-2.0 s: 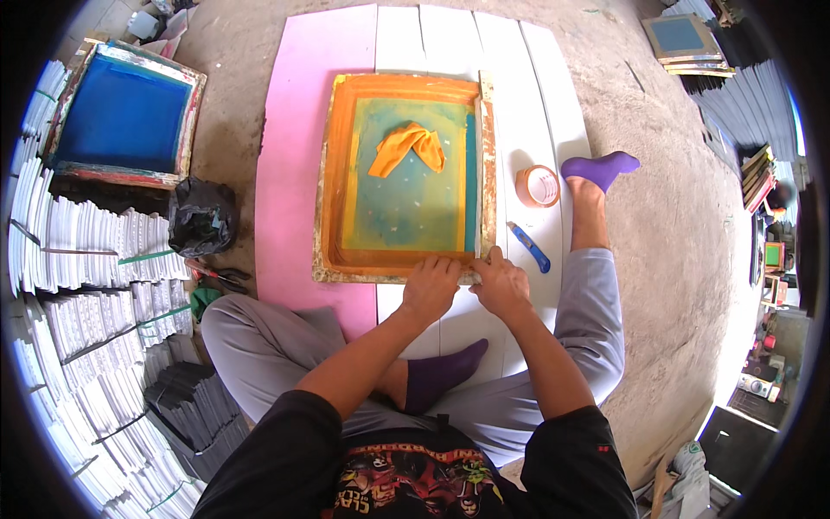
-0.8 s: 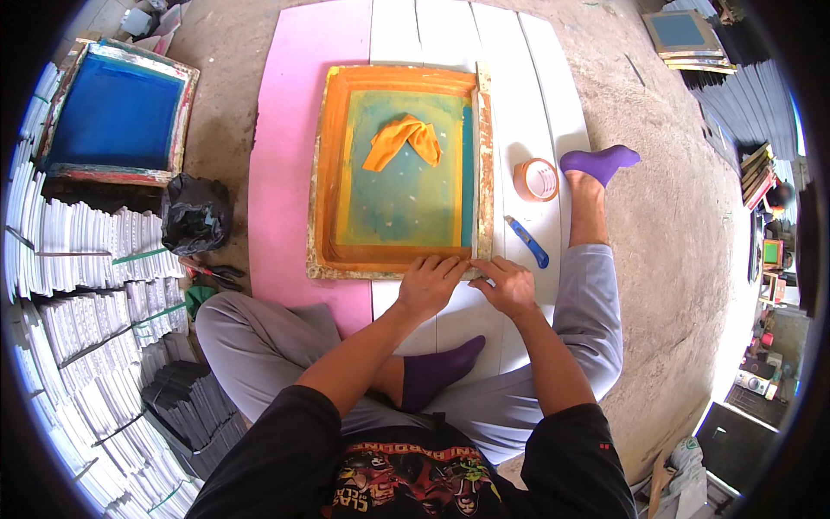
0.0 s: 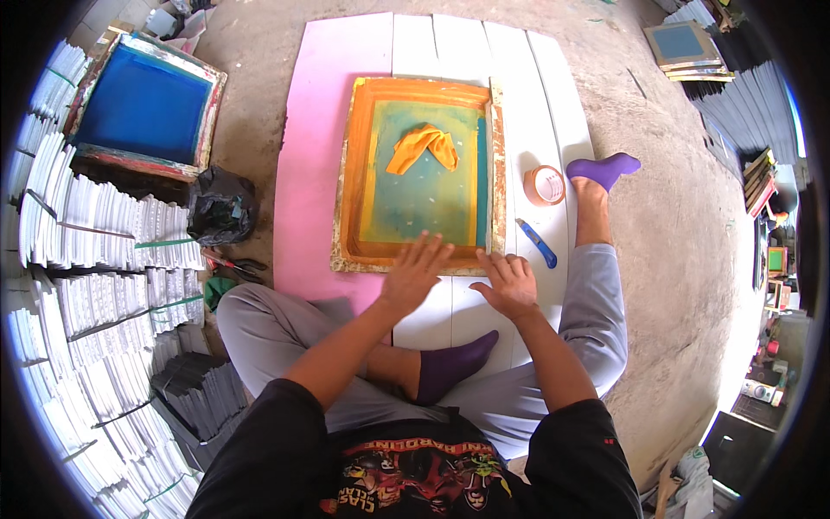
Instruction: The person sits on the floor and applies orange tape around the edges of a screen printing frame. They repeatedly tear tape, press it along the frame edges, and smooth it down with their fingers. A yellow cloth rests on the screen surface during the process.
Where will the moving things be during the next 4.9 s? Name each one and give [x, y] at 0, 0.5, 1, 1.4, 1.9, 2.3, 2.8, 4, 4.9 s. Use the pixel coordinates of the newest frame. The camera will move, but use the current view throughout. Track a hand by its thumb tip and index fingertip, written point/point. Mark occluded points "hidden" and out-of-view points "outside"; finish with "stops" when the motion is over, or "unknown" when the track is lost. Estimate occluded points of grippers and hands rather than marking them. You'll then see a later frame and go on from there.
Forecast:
left hand: [437, 274]/[450, 247] [409, 275]/[434, 257] [436, 289]/[460, 261] [404, 293]/[403, 246] [366, 299]/[350, 247] [415, 303]/[409, 255] [446, 279]/[441, 261] [415, 264]/[414, 264] [364, 256]/[368, 263]
right hand: [477, 280]/[479, 255] [481, 277]/[476, 263] [474, 259]/[510, 234] [468, 262]/[505, 233] [469, 260]/[500, 231] [469, 261]/[503, 234] [556, 259]/[529, 238] [400, 302]/[438, 245] [369, 255]/[364, 250]

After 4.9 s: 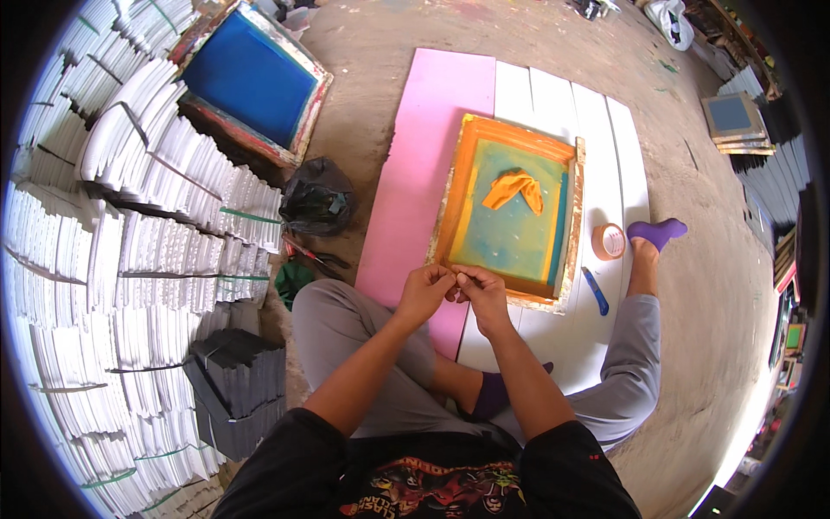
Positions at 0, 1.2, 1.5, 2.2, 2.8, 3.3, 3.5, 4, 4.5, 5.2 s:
left hand: [454, 274]/[454, 281] [321, 204]/[323, 212] [322, 209]/[323, 213] [436, 293]/[440, 263] [428, 273]/[424, 252] [434, 272]/[430, 256] [431, 272]/[426, 257] [430, 267]/[428, 249] [431, 266]/[424, 242] [471, 305]/[488, 278]
right hand: [459, 274]/[453, 269] [364, 244]/[363, 229] [363, 246]/[362, 231] [449, 299]/[459, 270] [459, 273]/[465, 275] [444, 270]/[450, 273] [468, 275]/[473, 278] [533, 290]/[533, 290] [532, 286]/[540, 282] [528, 328]/[546, 292]

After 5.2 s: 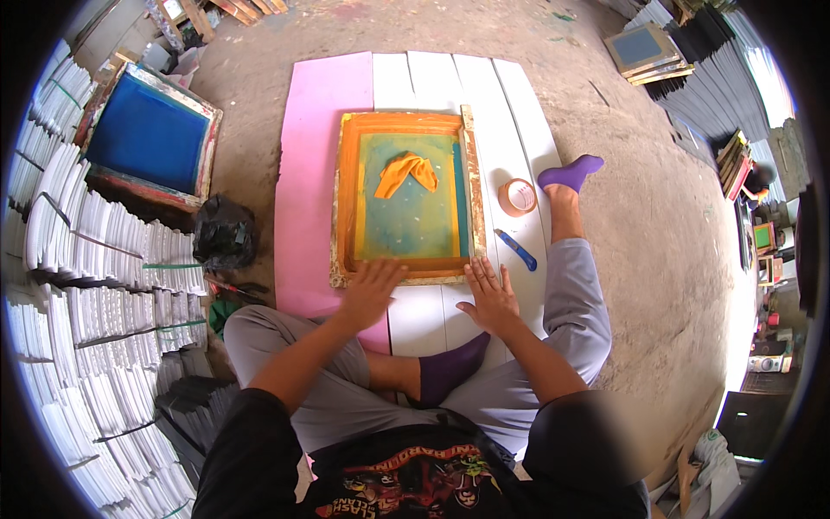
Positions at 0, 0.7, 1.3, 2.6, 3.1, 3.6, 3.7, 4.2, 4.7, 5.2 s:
wooden screen printing frame with orange-taped edges: [407, 196] [407, 196] [408, 195] [381, 208] [408, 215] stops
left hand: [393, 297]/[401, 267] [438, 308]/[446, 268] [349, 262]/[330, 252] [296, 228]/[287, 218] [330, 245]/[320, 240] [332, 266]/[319, 253] [332, 267]/[321, 254] [322, 262]/[309, 262] [328, 266]/[312, 265] [330, 268]/[313, 265]
right hand: [457, 305]/[466, 265] [467, 304]/[476, 269] [467, 235]/[484, 231] [438, 266]/[444, 251] [445, 293]/[454, 276] [440, 292]/[451, 273] [439, 293]/[452, 273] [401, 300]/[407, 271] [339, 309]/[333, 273] [335, 311]/[329, 274]

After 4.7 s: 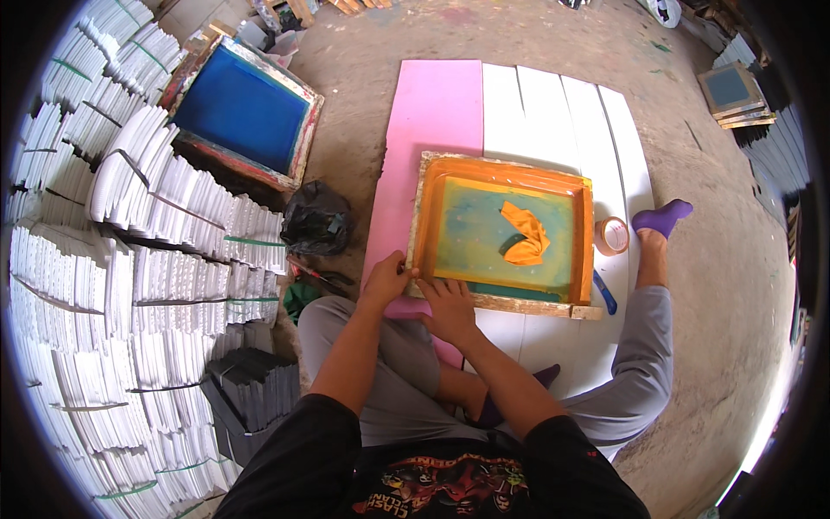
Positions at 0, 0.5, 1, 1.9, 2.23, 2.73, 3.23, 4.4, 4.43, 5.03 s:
roll of orange tape: [612, 236] [612, 236] [612, 236] [582, 270] [559, 286] [547, 288] [544, 293] [525, 309] [525, 309] [515, 333]
left hand: [417, 270]/[401, 266] [419, 272]/[402, 266] [403, 256]/[386, 253] [537, 260]/[539, 261] [528, 267]/[526, 274] [519, 271]/[513, 280] [513, 279]/[512, 282] [500, 295]/[495, 294] [499, 295]/[494, 294] [485, 307]/[480, 301]
right hand: [420, 314]/[422, 279] [414, 315]/[417, 278] [536, 258]/[547, 242] [580, 296]/[584, 286] [559, 310]/[563, 300] [549, 313]/[552, 302] [543, 316]/[546, 304] [531, 331]/[534, 320] [531, 331]/[535, 320] [523, 340]/[526, 332]

